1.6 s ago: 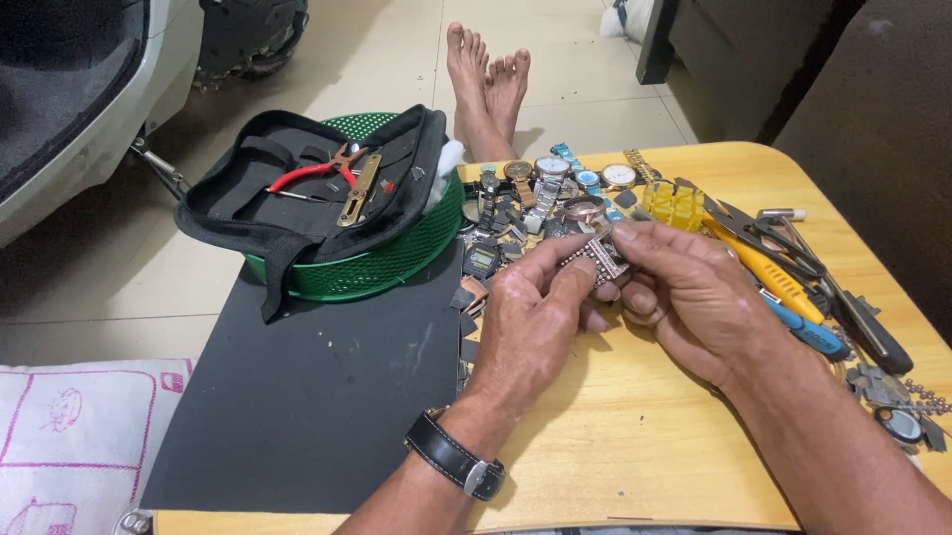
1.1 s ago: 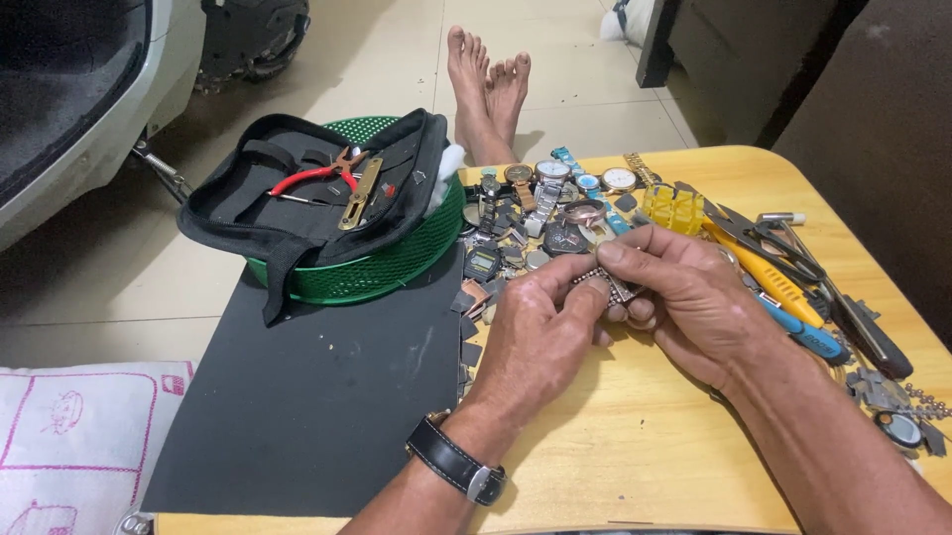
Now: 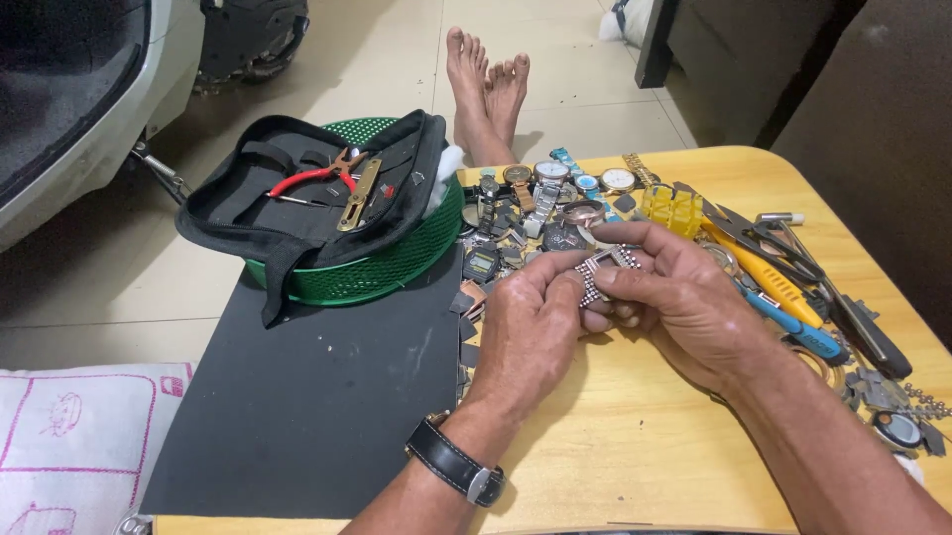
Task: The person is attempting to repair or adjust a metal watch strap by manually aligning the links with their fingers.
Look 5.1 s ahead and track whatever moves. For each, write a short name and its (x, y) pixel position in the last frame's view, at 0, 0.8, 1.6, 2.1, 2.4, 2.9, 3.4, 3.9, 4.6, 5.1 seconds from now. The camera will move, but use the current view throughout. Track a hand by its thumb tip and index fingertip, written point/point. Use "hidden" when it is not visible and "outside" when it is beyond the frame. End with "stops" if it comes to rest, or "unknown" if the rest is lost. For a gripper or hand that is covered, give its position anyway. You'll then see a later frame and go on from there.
left hand: (571, 281)/(594, 261) (566, 279)/(562, 243) (566, 285)/(573, 243) (565, 287)/(556, 238) (592, 296)/(566, 238) (583, 305)/(557, 239) (565, 288)/(559, 235) (568, 304)/(559, 236) (574, 302)/(557, 231) (565, 286)/(557, 233)
right hand: (602, 276)/(603, 235) (605, 265)/(614, 233) (593, 271)/(605, 242) (585, 272)/(590, 259) (597, 262)/(601, 251) (599, 281)/(596, 253) (596, 281)/(595, 253) (578, 284)/(586, 250) (592, 279)/(592, 252) (595, 274)/(586, 255)

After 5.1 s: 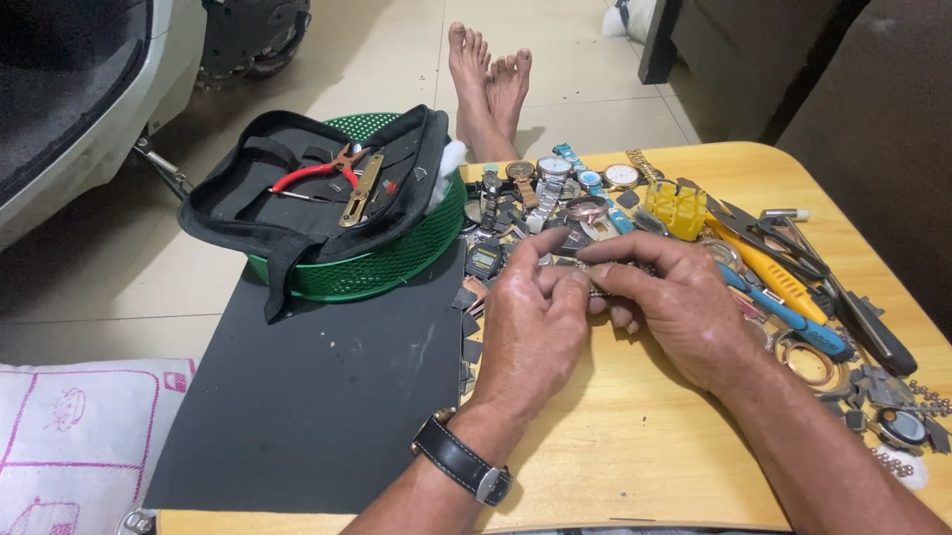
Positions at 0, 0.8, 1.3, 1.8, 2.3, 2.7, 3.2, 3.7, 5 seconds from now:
left hand: (565, 284)/(557, 231) (576, 301)/(558, 233) (572, 301)/(560, 234) (575, 305)/(555, 234) (574, 297)/(561, 233) (583, 293)/(562, 237) (579, 302)/(563, 233) (578, 298)/(564, 233) (583, 295)/(567, 234)

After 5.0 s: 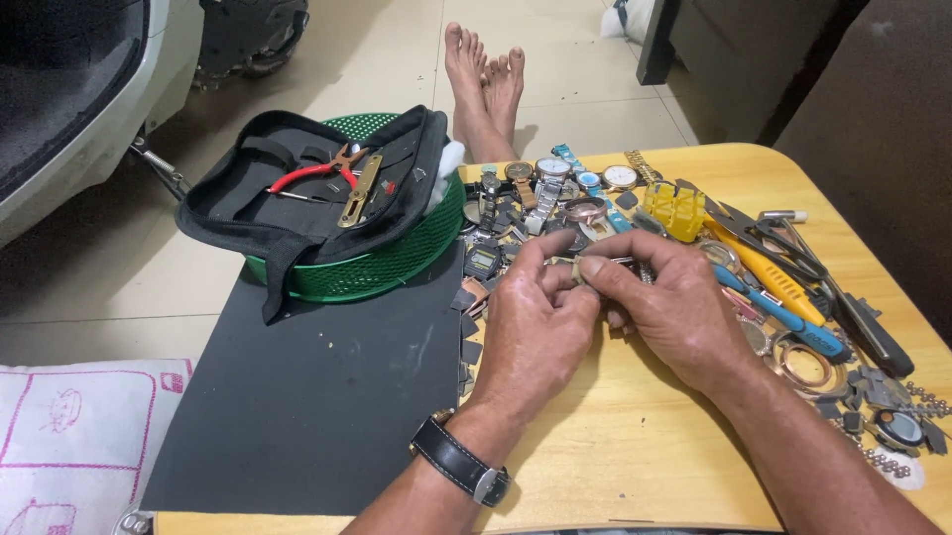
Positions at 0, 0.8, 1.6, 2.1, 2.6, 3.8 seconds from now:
left hand: (583, 296)/(566, 234) (589, 293)/(566, 233) (581, 294)/(560, 227) (571, 284)/(574, 240) (572, 269)/(586, 246) (569, 270)/(583, 242)
right hand: (588, 269)/(589, 262) (595, 262)/(603, 254) (595, 272)/(597, 247) (574, 299)/(574, 252) (576, 294)/(582, 253) (579, 301)/(580, 256)

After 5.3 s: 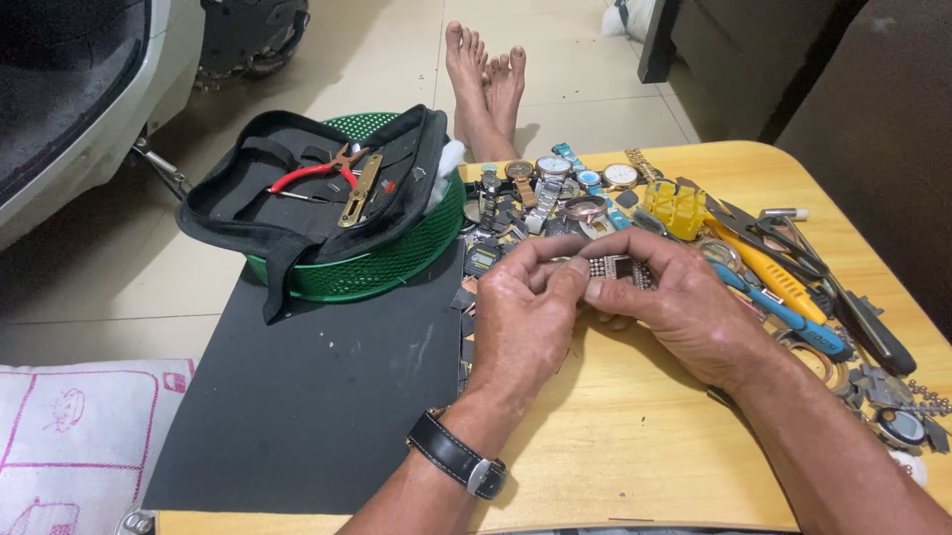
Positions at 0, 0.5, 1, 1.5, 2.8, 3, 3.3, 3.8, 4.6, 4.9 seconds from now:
left hand: (571, 268)/(573, 243) (568, 271)/(576, 242) (567, 269)/(577, 246) (564, 291)/(573, 240) (560, 282)/(564, 236) (561, 282)/(559, 234) (579, 286)/(576, 244) (574, 298)/(576, 240) (584, 283)/(581, 246) (576, 284)/(578, 246)
right hand: (575, 294)/(574, 258) (578, 287)/(575, 254) (586, 274)/(587, 258) (587, 273)/(587, 252) (587, 286)/(591, 249) (586, 288)/(591, 243) (596, 259)/(598, 257) (594, 269)/(598, 259) (597, 261)/(598, 256) (592, 265)/(594, 252)

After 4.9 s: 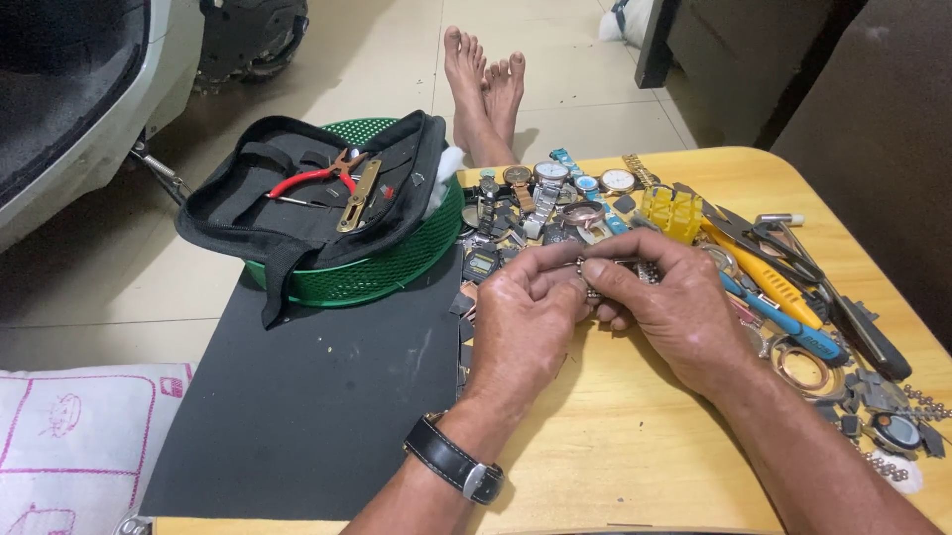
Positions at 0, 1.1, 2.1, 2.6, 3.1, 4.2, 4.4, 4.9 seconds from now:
silver square-cased watch with metal link strap: (610, 275) (602, 254) (589, 273) stops
left hand: (574, 289)/(575, 250) (559, 263)/(563, 248) (568, 298)/(551, 237) (571, 293)/(549, 235) stops
right hand: (589, 269)/(592, 257) (588, 268)/(632, 220) (597, 273)/(603, 240) (600, 270)/(611, 240) (601, 268)/(610, 235) (605, 268)/(611, 243) (609, 261)/(613, 246) (604, 279)/(604, 254)

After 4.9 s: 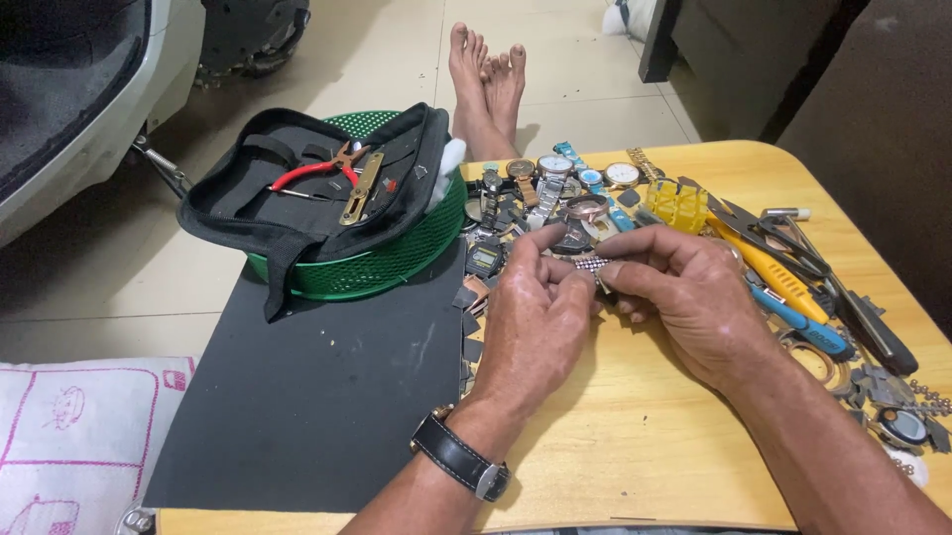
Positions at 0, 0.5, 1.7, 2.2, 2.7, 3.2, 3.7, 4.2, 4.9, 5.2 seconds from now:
left hand: (571, 283)/(554, 228) (571, 286)/(562, 227) (583, 285)/(564, 227) (585, 283)/(566, 227) (589, 297)/(572, 235) (562, 280)/(560, 231) (572, 271)/(561, 236) (578, 276)/(559, 234) (586, 276)/(566, 235) (569, 255)/(554, 237)
right hand: (608, 275)/(608, 249) (589, 276)/(600, 245) (589, 263)/(589, 256) (590, 255)/(591, 248) (589, 265)/(597, 244) (589, 274)/(596, 240) (612, 257)/(606, 233) (608, 256)/(613, 240) (614, 251)/(622, 239) (616, 253)/(622, 235)

